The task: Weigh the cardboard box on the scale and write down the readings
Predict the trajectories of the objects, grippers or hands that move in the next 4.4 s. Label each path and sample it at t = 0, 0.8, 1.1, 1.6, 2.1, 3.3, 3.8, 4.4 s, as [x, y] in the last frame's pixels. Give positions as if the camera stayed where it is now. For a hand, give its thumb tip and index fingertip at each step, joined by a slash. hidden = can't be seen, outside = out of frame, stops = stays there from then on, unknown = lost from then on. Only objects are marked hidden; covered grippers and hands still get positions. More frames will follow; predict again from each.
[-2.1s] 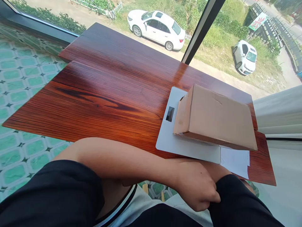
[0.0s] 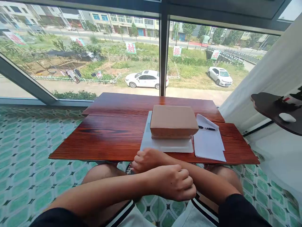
brown cardboard box: [174, 121] [174, 121] [174, 121] [173, 122] [173, 122] [170, 120] [157, 118] [132, 117]
left hand: [187, 189]/[190, 186] [161, 138]/[170, 134] [146, 125]/[150, 117] [150, 121]/[147, 114] [152, 121]/[151, 114] [146, 121]/[149, 113] [131, 120]/[134, 111] [103, 119]/[107, 110]

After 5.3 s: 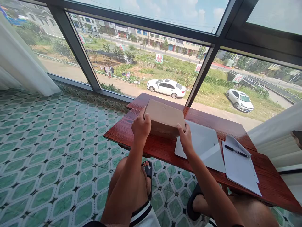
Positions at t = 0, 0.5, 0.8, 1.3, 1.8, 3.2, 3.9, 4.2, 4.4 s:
brown cardboard box: [164, 119] [164, 119] [162, 120] [160, 121] [160, 122] [216, 135] stops
black pen: [235, 151] [235, 151] [235, 151] [235, 151] [235, 151] [235, 151] [235, 151] [232, 148] [245, 142]
left hand: [146, 114]/[145, 108] [145, 114]/[146, 107] [143, 115]/[144, 109] [140, 117]/[143, 112] [140, 118]/[139, 109] [216, 186]/[224, 189] [257, 189]/[252, 190] [252, 188]/[246, 187] [247, 188]/[246, 187]
right hand: [179, 124]/[181, 121] [177, 125]/[180, 122] [174, 125]/[178, 122] [171, 125]/[176, 121] [173, 127]/[177, 120] [216, 148]/[215, 150] [239, 152]/[238, 148] [236, 151]/[236, 150] [244, 148]/[245, 148]

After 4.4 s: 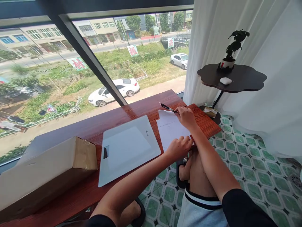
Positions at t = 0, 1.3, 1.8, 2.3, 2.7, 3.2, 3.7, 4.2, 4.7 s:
black pen: [170, 109] [184, 113] [184, 112] [184, 113] [183, 112] [184, 115] [167, 115] [168, 116] [165, 118]
left hand: [188, 146]/[189, 145] [189, 144]/[190, 141] [191, 144]/[190, 141] [189, 144]/[190, 140] [190, 144]/[190, 141] [188, 145]/[190, 140] [189, 144]/[187, 141] [181, 153]/[180, 152] [119, 151]/[126, 143]
right hand: [175, 113]/[176, 112] [176, 114]/[180, 119] [177, 115]/[180, 119] [177, 115]/[180, 119] [177, 114]/[180, 119] [177, 109]/[180, 113] [174, 116]/[174, 113] [174, 117]/[174, 113] [172, 116]/[175, 115]

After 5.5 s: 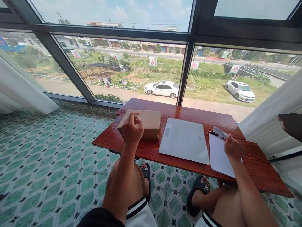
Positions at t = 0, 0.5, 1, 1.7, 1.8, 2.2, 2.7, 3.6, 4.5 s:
brown cardboard box: [143, 124] [143, 124] [143, 124] [142, 123] [143, 124] [142, 124] [144, 121] [173, 122] [194, 126]
left hand: [138, 120]/[140, 114] [121, 119]/[123, 114] [126, 120]/[121, 113] [129, 122]/[123, 121] [129, 122]/[123, 121] [128, 122]/[122, 122] [130, 120]/[125, 121] [157, 123]/[152, 116] [172, 127]/[174, 121]
right hand: [229, 136]/[224, 141] [220, 134]/[214, 136] [167, 121]/[171, 116] [152, 126]/[159, 119] [152, 126]/[158, 119] [152, 126]/[156, 119] [154, 129]/[160, 117] [186, 135]/[193, 122] [208, 139]/[213, 127]

